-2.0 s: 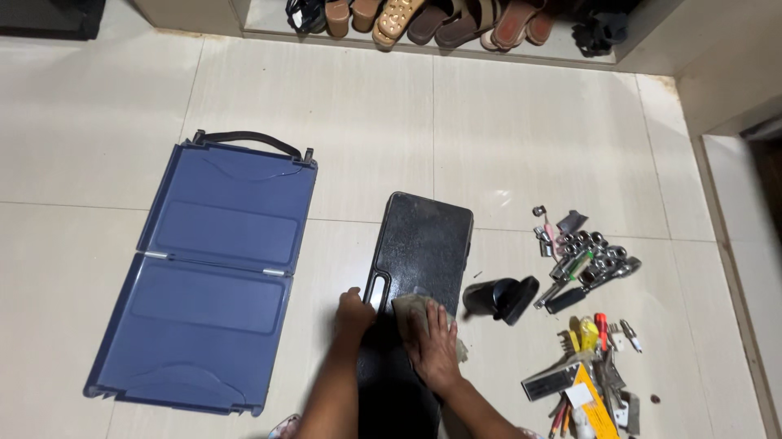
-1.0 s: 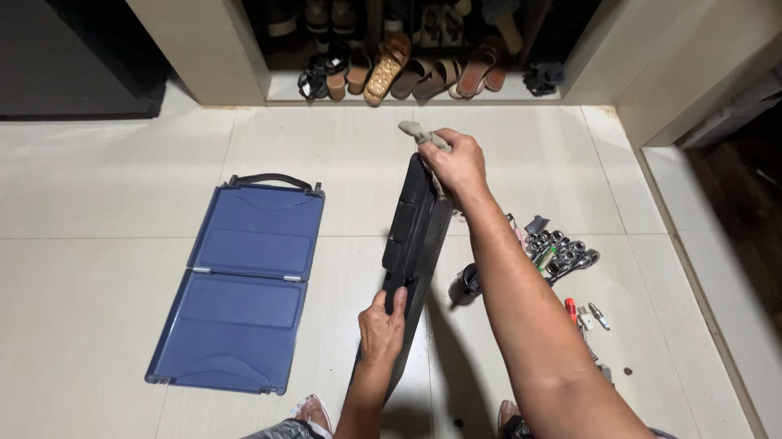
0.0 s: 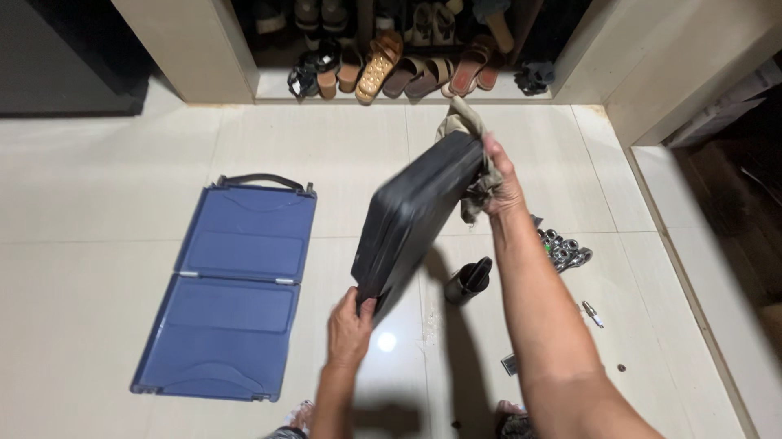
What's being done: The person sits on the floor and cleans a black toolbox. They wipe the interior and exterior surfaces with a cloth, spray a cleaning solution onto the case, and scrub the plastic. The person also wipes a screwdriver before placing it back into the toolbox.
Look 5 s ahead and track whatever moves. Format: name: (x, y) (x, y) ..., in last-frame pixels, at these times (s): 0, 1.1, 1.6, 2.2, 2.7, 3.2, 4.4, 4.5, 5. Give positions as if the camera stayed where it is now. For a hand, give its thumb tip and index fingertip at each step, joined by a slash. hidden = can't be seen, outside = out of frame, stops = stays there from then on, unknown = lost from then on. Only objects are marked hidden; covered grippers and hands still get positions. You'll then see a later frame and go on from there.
black plastic toolbox: (413, 213) (391, 204) (399, 224) (373, 244) (361, 261) (328, 326) (294, 308) (283, 304) (345, 303)
grey-beige cloth: (477, 165) (351, 252) (401, 135) (369, 187) (394, 178) (256, 247) (363, 293) (369, 283) (267, 238)
left hand: (373, 296)/(363, 295) (392, 258)/(378, 239) (413, 270)/(371, 239) (396, 268)/(369, 249) (368, 308)/(331, 271) (272, 315)/(229, 260) (242, 319)/(201, 276) (232, 317)/(187, 273) (275, 277)/(255, 251)
right hand: (491, 136)/(459, 128) (343, 285)/(339, 248) (413, 127)/(405, 102) (374, 204)/(367, 180) (381, 159)/(385, 149) (247, 242)/(255, 220) (376, 275)/(370, 267) (381, 267)/(375, 259) (274, 276)/(275, 247)

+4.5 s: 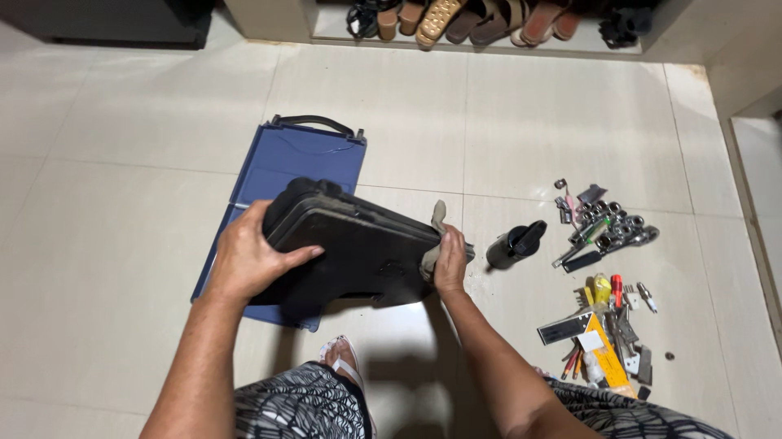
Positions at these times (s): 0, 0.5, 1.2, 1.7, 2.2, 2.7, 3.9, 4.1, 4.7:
black plastic toolbox: (357, 250) (424, 255) (359, 263) (339, 261) (291, 221) (345, 227) (350, 235) (338, 238) (332, 238)
grey-beige cloth: (434, 244) (354, 183) (461, 268) (457, 256) (470, 297) (470, 314) (393, 211) (366, 203) (367, 212)
left hand: (315, 253)/(278, 208) (352, 223)/(335, 196) (329, 255)/(292, 222) (306, 258)/(276, 226) (233, 278)/(255, 231) (307, 246)/(272, 208) (350, 256)/(320, 207) (349, 255)/(319, 208) (343, 256)/(312, 203)
right hand: (448, 229)/(442, 221) (356, 221)/(360, 193) (474, 254)/(485, 247) (469, 235)/(474, 233) (453, 304)/(469, 286) (463, 323)/(466, 302) (388, 226)/(393, 206) (369, 230)/(374, 211) (356, 239)/(362, 217)

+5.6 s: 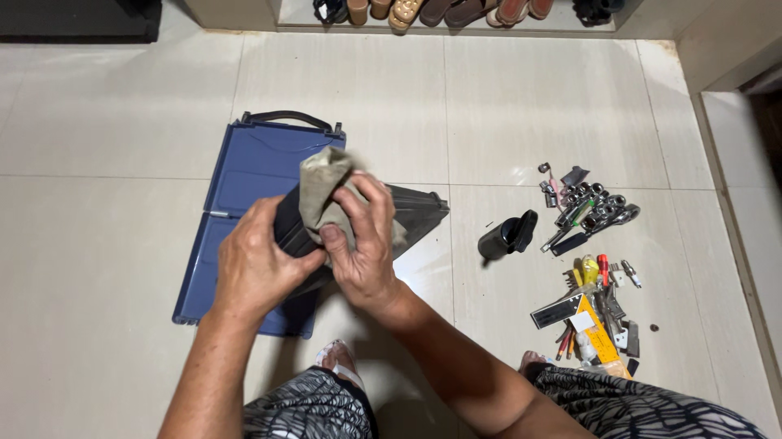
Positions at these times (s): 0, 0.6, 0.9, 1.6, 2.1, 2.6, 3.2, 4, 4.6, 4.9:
black plastic toolbox: (397, 219) (321, 238) (324, 241) (311, 191) (360, 227) (391, 249) (397, 209) (386, 241) (399, 225) (399, 215)
grey-beige cloth: (330, 198) (410, 206) (439, 224) (524, 125) (432, 110) (382, 183) (429, 114) (369, 176) (401, 149) (450, 116)
left hand: (322, 251)/(285, 202) (287, 259)/(255, 214) (290, 257)/(258, 214) (170, 299)/(126, 248) (344, 274)/(279, 177) (394, 249)/(363, 205) (398, 239)/(354, 200) (385, 227)/(347, 199) (394, 236)/(353, 199) (394, 233)/(348, 195)
right hand: (329, 234)/(341, 198) (423, 197)/(419, 191) (454, 205)/(451, 205) (519, 94)/(509, 49) (408, 188)/(409, 71) (375, 236)/(361, 164) (442, 118)/(434, 112) (384, 197)/(373, 173) (407, 163)/(409, 151) (452, 130)/(455, 122)

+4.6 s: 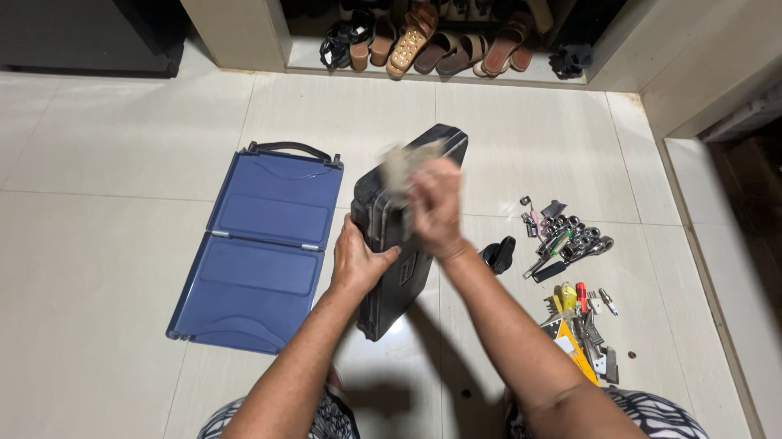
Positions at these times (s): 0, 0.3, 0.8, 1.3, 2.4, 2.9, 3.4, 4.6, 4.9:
black plastic toolbox: (401, 238) (401, 230) (399, 229) (402, 226) (403, 232) (423, 290) (371, 239) (346, 250) (343, 247)
grey-beige cloth: (406, 173) (446, 149) (431, 152) (441, 144) (448, 162) (375, 192) (438, 191) (388, 247) (394, 245)
left hand: (396, 249)/(360, 216) (396, 247)/(357, 212) (396, 246)/(355, 212) (396, 249)/(359, 212) (402, 259)/(357, 219) (408, 309)/(444, 230) (363, 264)/(348, 208) (336, 268)/(327, 221) (337, 267)/(326, 220)
right hand: (411, 184)/(413, 175) (448, 160)/(450, 154) (435, 169)/(431, 161) (447, 155)/(444, 145) (460, 134)/(463, 118) (382, 170)/(379, 182) (441, 151)/(424, 160) (384, 243)/(377, 224) (388, 240)/(382, 222)

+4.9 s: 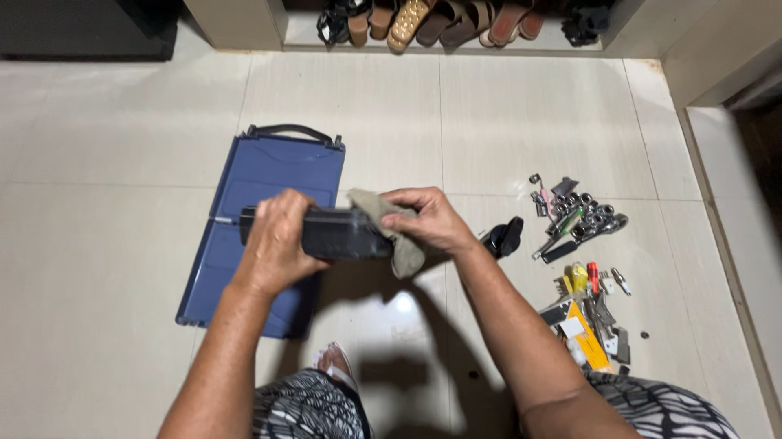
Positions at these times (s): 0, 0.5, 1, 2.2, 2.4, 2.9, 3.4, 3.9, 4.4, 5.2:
black plastic toolbox: (336, 234) (355, 229) (357, 213) (343, 221) (339, 220) (346, 228) (340, 222) (340, 216) (326, 209) (376, 215)
grey-beige cloth: (391, 229) (430, 232) (376, 211) (422, 211) (345, 189) (414, 241) (352, 205) (365, 201) (342, 212) (433, 190)
left hand: (330, 255)/(314, 207) (336, 252)/(311, 205) (323, 243)/(294, 197) (312, 224)/(269, 202) (311, 218)/(265, 200) (314, 211)/(262, 203) (310, 199)/(266, 212) (293, 191)/(269, 216) (305, 189)/(265, 194) (391, 216)/(367, 143)
right hand: (383, 224)/(377, 205) (438, 209)/(430, 208) (382, 212)/(386, 185) (428, 196)/(436, 185) (356, 201)/(370, 175) (416, 217)/(428, 208) (353, 217)/(361, 189) (374, 218)/(374, 202) (345, 205)/(353, 174) (411, 194)/(429, 147)

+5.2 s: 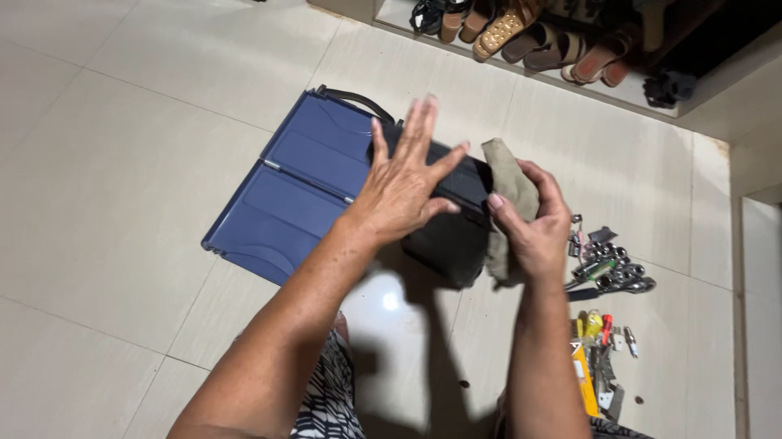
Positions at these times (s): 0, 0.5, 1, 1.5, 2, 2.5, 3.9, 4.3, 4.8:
black plastic toolbox: (446, 207) (407, 208) (425, 229) (452, 231) (426, 233) (418, 220) (377, 232) (366, 234) (362, 228)
grey-beige cloth: (508, 201) (421, 221) (461, 157) (491, 201) (472, 252) (435, 217) (451, 206) (448, 234) (460, 239)
left hand: (457, 213)/(460, 142) (427, 158)/(399, 139) (453, 218)/(428, 158) (455, 264)/(451, 179) (421, 260)/(426, 195) (403, 246)/(399, 189) (347, 229)/(322, 189) (342, 224)/(317, 189) (340, 216)/(318, 181)
right hand: (490, 198)/(516, 162) (429, 204)/(450, 179) (467, 166)/(473, 142) (464, 165)/(461, 168) (471, 194)/(453, 209) (454, 190)/(439, 185) (449, 221)/(459, 199) (440, 255)/(450, 227) (462, 232)/(471, 212)

